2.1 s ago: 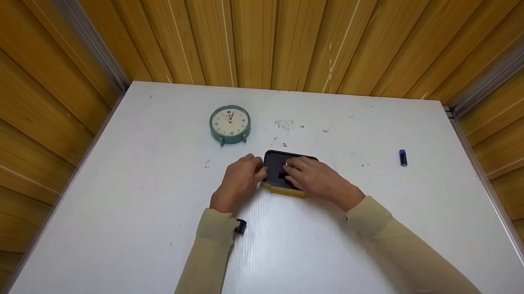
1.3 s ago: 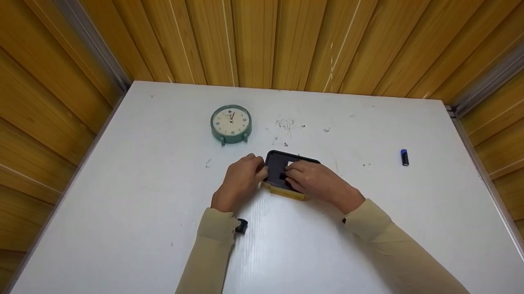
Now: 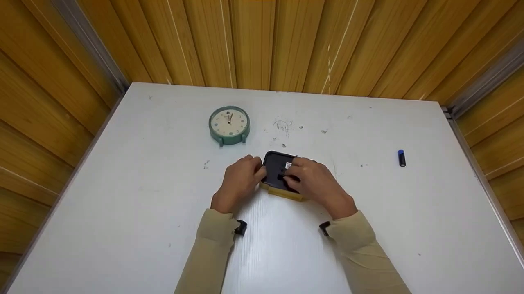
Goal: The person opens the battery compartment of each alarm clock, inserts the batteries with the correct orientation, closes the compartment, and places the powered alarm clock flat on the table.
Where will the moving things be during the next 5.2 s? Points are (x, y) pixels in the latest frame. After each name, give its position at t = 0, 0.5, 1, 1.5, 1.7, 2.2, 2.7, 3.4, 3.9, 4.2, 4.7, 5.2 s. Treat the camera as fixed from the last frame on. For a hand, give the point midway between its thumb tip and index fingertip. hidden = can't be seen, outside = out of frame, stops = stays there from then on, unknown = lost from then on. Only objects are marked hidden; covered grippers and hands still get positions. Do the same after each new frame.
small black battery cover: hidden hidden hidden (288, 172) (295, 167) (307, 154) (318, 151) (339, 145) (338, 145) (335, 147) (336, 153) (336, 154)
right hand: (291, 181) (293, 182) (295, 181) (295, 175) (301, 170) (316, 162) (327, 158) (347, 152) (347, 151) (346, 152) (348, 159) (345, 158)

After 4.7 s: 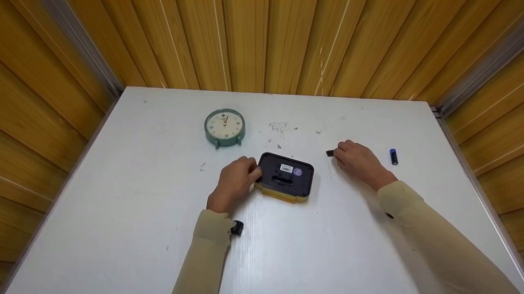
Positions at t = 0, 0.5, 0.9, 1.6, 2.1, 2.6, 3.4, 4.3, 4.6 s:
right hand: (342, 159) (340, 158) (339, 160) (346, 154) (388, 146) (401, 153) (400, 158) (397, 156) (395, 156)

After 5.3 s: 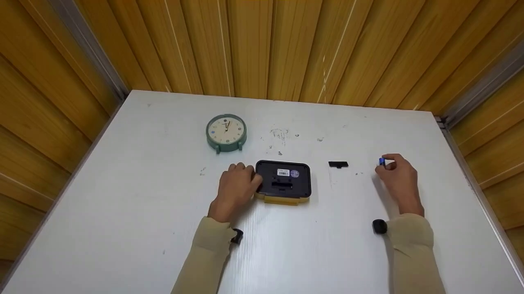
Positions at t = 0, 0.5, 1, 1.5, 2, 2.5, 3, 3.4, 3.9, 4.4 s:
black and blue AA battery: (382, 163) (373, 157) (373, 155) (370, 153) (365, 152) (363, 152) (361, 152) (360, 153) (357, 152) (355, 152)
right hand: (385, 164) (378, 159) (378, 156) (373, 154) (369, 154) (366, 155) (364, 154) (363, 155) (360, 155) (359, 154)

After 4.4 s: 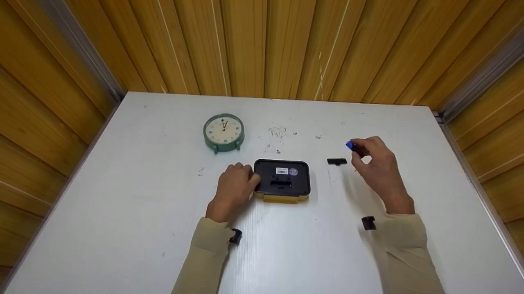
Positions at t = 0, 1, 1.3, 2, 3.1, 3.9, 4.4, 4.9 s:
black and blue AA battery: (354, 149) (343, 152) (337, 154) (320, 160) (301, 167) (294, 174) (289, 178) (285, 182)
right hand: (357, 151) (346, 156) (340, 158) (323, 164) (303, 171) (296, 178) (292, 183) (288, 187)

